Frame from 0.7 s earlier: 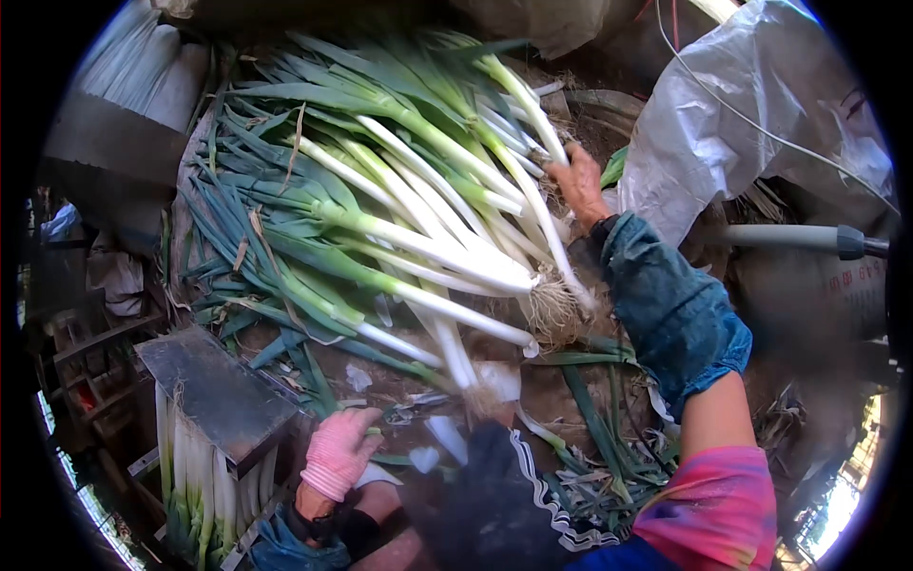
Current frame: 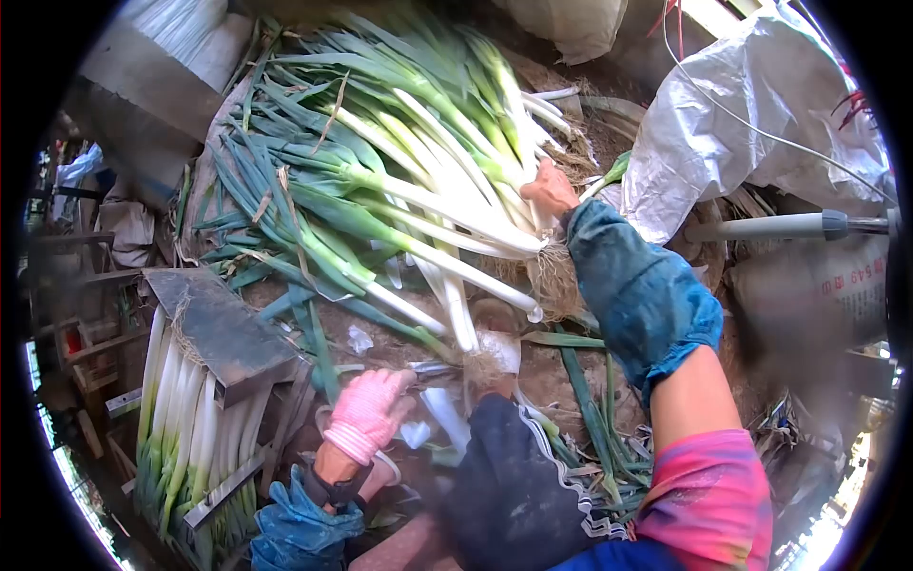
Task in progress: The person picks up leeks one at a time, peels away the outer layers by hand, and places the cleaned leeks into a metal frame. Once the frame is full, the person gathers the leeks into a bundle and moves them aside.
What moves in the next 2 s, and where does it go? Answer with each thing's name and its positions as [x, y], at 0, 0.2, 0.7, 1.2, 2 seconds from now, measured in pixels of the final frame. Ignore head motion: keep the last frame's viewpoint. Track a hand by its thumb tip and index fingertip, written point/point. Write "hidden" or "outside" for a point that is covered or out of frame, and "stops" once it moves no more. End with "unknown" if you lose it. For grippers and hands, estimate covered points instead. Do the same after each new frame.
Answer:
small bunch of peeled leeks: [515, 114] [549, 121] [401, 274] [389, 290] [120, 511]
left hand: [411, 403]/[408, 378] [405, 391]/[405, 369] [449, 284]/[460, 277] [417, 276]/[421, 275] [146, 541]/[133, 534]
right hand: [521, 192]/[540, 164] [558, 197]/[551, 181] [523, 394]/[511, 345] [554, 442]/[519, 400] [137, 459]/[115, 450]

